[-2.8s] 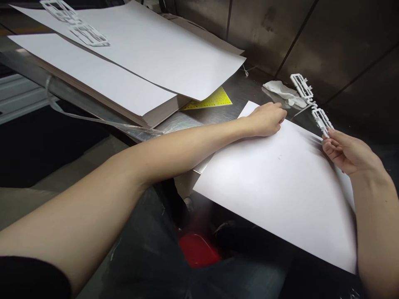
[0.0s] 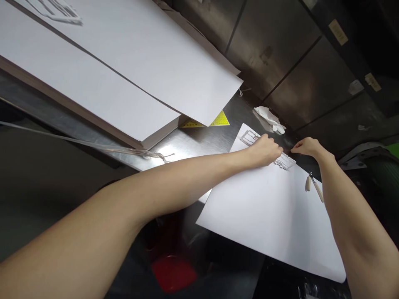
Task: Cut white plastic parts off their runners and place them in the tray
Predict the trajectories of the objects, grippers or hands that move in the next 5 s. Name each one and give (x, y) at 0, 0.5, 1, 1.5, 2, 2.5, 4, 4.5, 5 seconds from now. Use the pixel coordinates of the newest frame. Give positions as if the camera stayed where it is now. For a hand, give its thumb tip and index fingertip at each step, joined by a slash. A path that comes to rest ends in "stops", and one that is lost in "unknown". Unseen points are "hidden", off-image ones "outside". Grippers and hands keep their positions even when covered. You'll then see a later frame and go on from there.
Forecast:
white plastic runner: hidden hidden hidden hidden hidden hidden (356, 292) (328, 270) (305, 253)
white plastic frame part: (249, 138) (251, 138) hidden hidden hidden hidden (322, 267) (294, 247) (270, 230)
white plastic frame part: (285, 162) (286, 162) (300, 136) (303, 138) (298, 173) (284, 183) (380, 297) (362, 277) (347, 260)
left hand: (272, 154)/(271, 155) (272, 152)/(272, 156) (276, 133)/(280, 136) (277, 135)/(282, 138) (297, 170)/(276, 165) (273, 180)/(285, 161) (295, 253)/(307, 250) (308, 267)/(271, 228) (254, 225)/(245, 213)
right hand: (290, 148)/(295, 149) (298, 153)/(303, 154) (283, 158)/(287, 159) (286, 157)/(292, 162) unknown

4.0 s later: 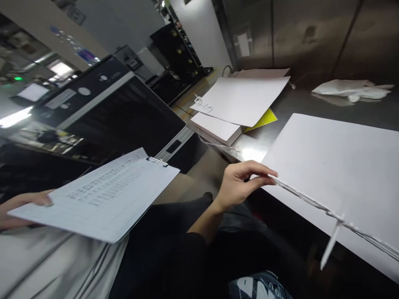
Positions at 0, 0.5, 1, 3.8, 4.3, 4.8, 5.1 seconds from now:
white plastic runner: (338, 226) (323, 213) (312, 202) (362, 211) (336, 201) (331, 208) (325, 202)
white plastic frame part: (299, 196) (285, 185) (274, 177) (302, 183) (289, 175) (288, 178) (292, 178)
white plastic frame part: (377, 243) (376, 233) (375, 223) outside outside outside (392, 238)
left hand: (276, 182)/(276, 176) (274, 184)/(273, 174) (257, 168)/(257, 165) (279, 178)/(284, 161) (269, 171)/(273, 155) (269, 168)/(273, 167) (276, 178)/(271, 171)

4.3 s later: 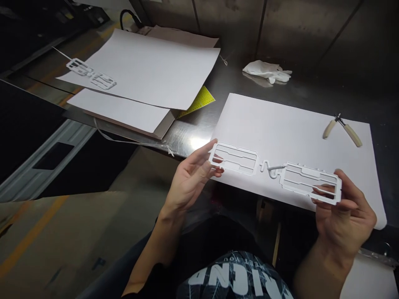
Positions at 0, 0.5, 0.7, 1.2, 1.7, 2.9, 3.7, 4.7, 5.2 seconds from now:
white plastic runner: (271, 169) (268, 176) (264, 173) (272, 171) (265, 149) (275, 149) (274, 153) (258, 154) (287, 160)
white plastic frame part: (234, 159) (233, 163) (236, 162) (234, 166) (239, 163) (242, 168) (243, 172) (220, 144) (217, 151)
white plastic frame part: (310, 184) (318, 185) (301, 185) (303, 182) (291, 137) (315, 130) (309, 136) (274, 140) (256, 166)
beige-handled cutters: (341, 128) (341, 128) (341, 128) (341, 128) (339, 129) (264, 186) (264, 187) (268, 165) hidden
left hand: (213, 161)/(215, 141) (212, 158)/(217, 154) (222, 166)/(215, 161) (231, 174)/(222, 149) (243, 167)/(240, 166) (245, 166)/(244, 167) (249, 171)/(246, 173) (224, 144)/(221, 143) (261, 182)/(260, 144)
right hand: (345, 198)/(337, 174) (323, 192)/(339, 187) (324, 198)/(337, 187) unknown

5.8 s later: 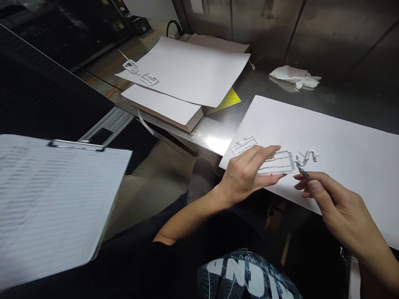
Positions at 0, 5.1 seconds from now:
white plastic runner: (307, 157) (324, 154)
white plastic frame part: (244, 146) (258, 143)
white plastic frame part: (275, 164) (260, 146)
beige-handled cutters: (305, 176) (336, 161)
left hand: (285, 174)/(279, 150) (260, 147)/(255, 134)
right hand: (305, 180)/(295, 180) (318, 158)/(318, 150)

